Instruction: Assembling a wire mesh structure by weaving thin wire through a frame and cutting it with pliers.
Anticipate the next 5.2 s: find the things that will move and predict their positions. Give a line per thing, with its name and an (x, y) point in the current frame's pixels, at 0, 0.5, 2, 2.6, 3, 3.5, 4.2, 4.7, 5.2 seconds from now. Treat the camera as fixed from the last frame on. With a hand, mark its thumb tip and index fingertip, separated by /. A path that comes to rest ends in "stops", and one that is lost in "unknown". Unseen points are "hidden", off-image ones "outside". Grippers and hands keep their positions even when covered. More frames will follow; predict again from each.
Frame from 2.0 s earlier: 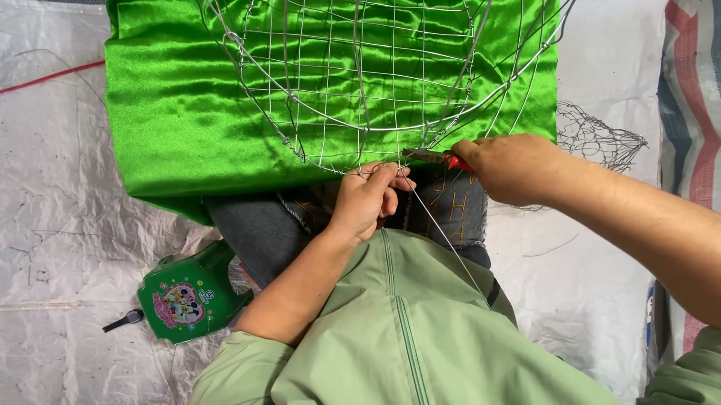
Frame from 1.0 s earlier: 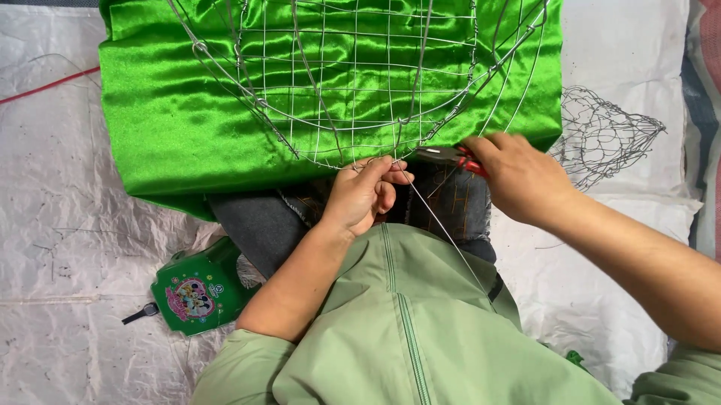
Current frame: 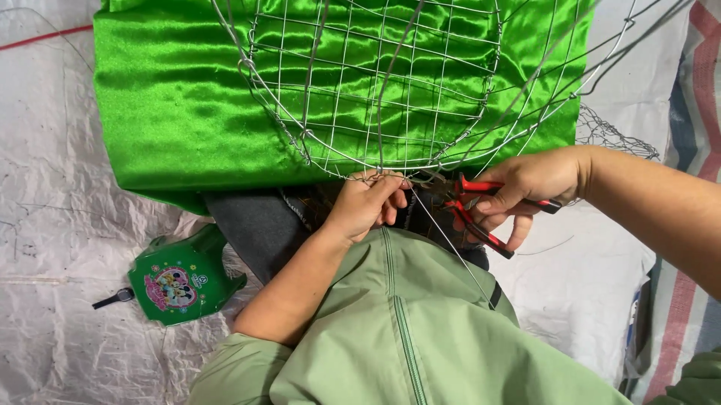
red-handled pliers: (462, 198) (456, 192) (451, 177) (468, 170) (486, 180) (471, 207) (464, 206) (458, 196) (460, 187)
large wire basket frame: (383, 73) (380, 76) (378, 81) (389, 78) (386, 79) (386, 84) (389, 94) (390, 99) (393, 101)
long thin wire strand: (447, 240) (445, 240) (445, 240) (447, 249) (457, 243) (456, 244) (450, 250) (430, 257) (434, 257)
right hand: (483, 208)/(462, 210) (472, 207)/(454, 208) (474, 187)/(464, 154) (478, 161)/(471, 141) (488, 199)/(485, 171) (490, 222)/(467, 231) (479, 208)/(455, 224) (473, 192)/(470, 188) (489, 173)/(471, 154)

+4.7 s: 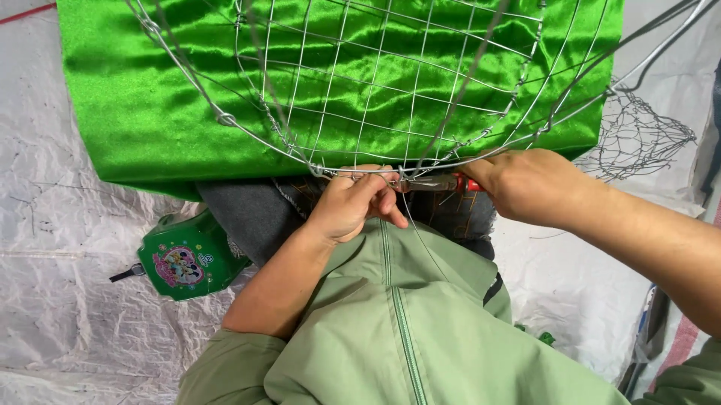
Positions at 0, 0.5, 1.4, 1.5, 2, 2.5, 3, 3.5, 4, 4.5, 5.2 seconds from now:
red-handled pliers: (462, 182) (464, 173) (451, 198) (451, 198) (450, 196) (450, 198) (449, 199) (450, 198) (453, 196) (457, 200) (562, 162)
long thin wire strand: (428, 250) (432, 251) (436, 242) (436, 242) (433, 242) (432, 244) (433, 245) (435, 246) (439, 246) (447, 243) (450, 234)
left hand: (387, 170)/(398, 182) (381, 166)/(398, 184) (376, 158)/(407, 192) (376, 158)/(406, 192) (376, 157)/(406, 193) (375, 158)/(406, 193) (377, 159)/(406, 194) (379, 158)/(406, 196) (380, 155)/(411, 193) (386, 156)/(415, 196) (383, 149)/(413, 183)
right hand: (478, 179)/(475, 174) (498, 159)/(479, 137) (464, 224)/(469, 223) (462, 221)/(464, 221) (460, 222)/(458, 216) (462, 220)/(454, 207) (459, 222)/(461, 225) (457, 216)/(464, 224) (458, 216)/(471, 224) (454, 224)/(470, 227) (574, 182)/(576, 182)

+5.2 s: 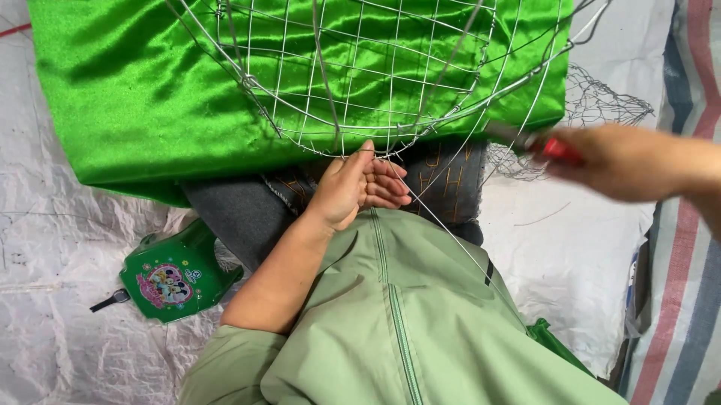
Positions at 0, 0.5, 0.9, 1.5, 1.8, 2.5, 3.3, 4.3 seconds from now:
red-handled pliers: (541, 146) (529, 33) (543, 55) stops
large wire basket frame: (360, 62) (362, 34) (361, 21) (365, 8) outside outside outside outside
long thin wire strand: (439, 222) (445, 224) (461, 192) (499, 136) (509, 165) (634, 67) outside outside
left hand: (367, 143)/(399, 175) (394, 159)/(401, 158) (395, 150)/(404, 150) (394, 171)/(400, 150) (389, 164)/(402, 132) (405, 153)/(399, 134) (440, 181)/(445, 164) (420, 105)/(460, 87)
right hand: (553, 162)/(556, 163) (517, 58)/(545, 50) (546, 275)/(534, 209) (661, 71)/(625, 62) (670, 87)/(665, 133) (565, 85)/(626, 64) outside (535, 15)/outside

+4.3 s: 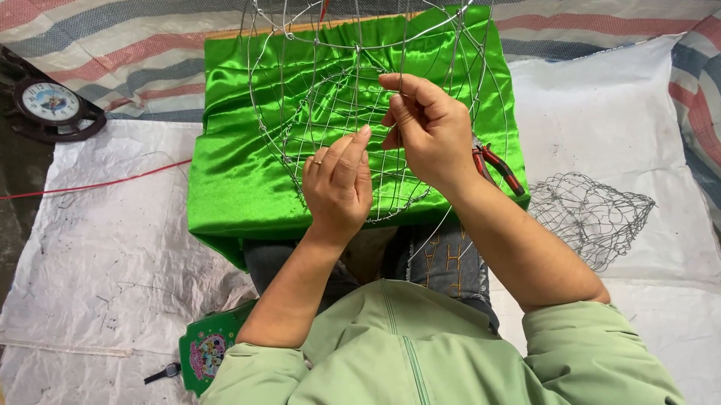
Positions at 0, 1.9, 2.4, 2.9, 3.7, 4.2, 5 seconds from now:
large wire basket frame: (363, 101) (363, 101) (363, 101) (363, 101) (363, 101) (363, 101) (365, 117)
long thin wire strand: (401, 79) (439, 259) (524, 372) (423, 215) (388, 202) (386, 212) (376, 205)
left hand: (364, 151)/(365, 128) (422, 221)/(418, 218) (435, 294)/(426, 273) (427, 307)/(416, 284) (411, 270)/(403, 253) (403, 281)/(405, 269) (400, 234)/(392, 229)

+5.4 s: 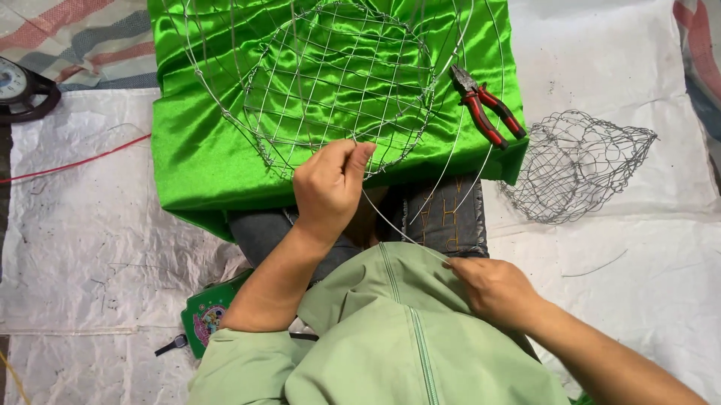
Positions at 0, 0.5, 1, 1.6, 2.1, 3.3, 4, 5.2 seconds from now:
red-handled pliers: (482, 105) (482, 105) (482, 105) (482, 105) (482, 105) (482, 105) (476, 113) (415, 137)
large wire basket frame: (336, 77) (335, 74) (333, 60) (337, 71) (330, 70) (326, 82) (327, 76) (326, 74)
long thin wire strand: (400, 233) (482, 276) (489, 225) (422, 120) (366, 114) (349, 47) (372, 40) (369, 98)
left hand: (373, 144)/(360, 157) (377, 141)/(352, 128) (378, 121)/(362, 128) (365, 137)/(369, 113) (368, 145)/(369, 132) (363, 134)/(356, 121) (365, 130)/(360, 126) (363, 160)/(367, 155)
right hand: (464, 272)/(447, 261) (618, 357)/(590, 358) (565, 146)/(527, 152) (375, 166)/(371, 169) (353, 105)/(353, 116) outside (485, 125)/(497, 94) (450, 137)/(413, 101)

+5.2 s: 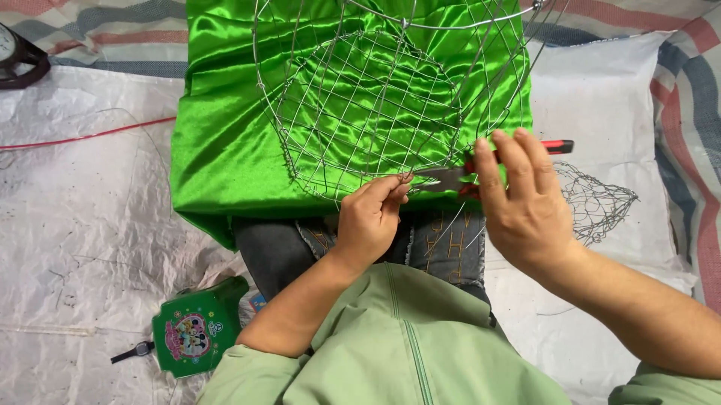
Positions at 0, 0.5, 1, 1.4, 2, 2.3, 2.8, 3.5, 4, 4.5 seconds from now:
red-handled pliers: (473, 171) (460, 169) (460, 169) (464, 171) (481, 182) (455, 212) (440, 211) stops
long thin wire strand: (422, 124) (423, 124) (420, 126) (416, 99) (415, 98) (416, 100) (416, 102) (419, 102) (426, 109) (427, 109)
left hand: (404, 181)/(409, 177) (407, 181)/(410, 194) (405, 183)/(413, 188) (403, 190)/(411, 177) (404, 188)/(406, 177) (410, 184)/(409, 187) (406, 183)/(410, 190) (406, 186)/(412, 200) stops
right hand: (498, 173)/(473, 135) (471, 161)/(451, 131) (474, 157)/(457, 130) (474, 162)/(480, 149) (484, 196)/(490, 182) (449, 241)/(451, 190) (428, 235)/(442, 184) (418, 226)/(436, 176) (419, 220)/(433, 180) (422, 227)/(434, 175)

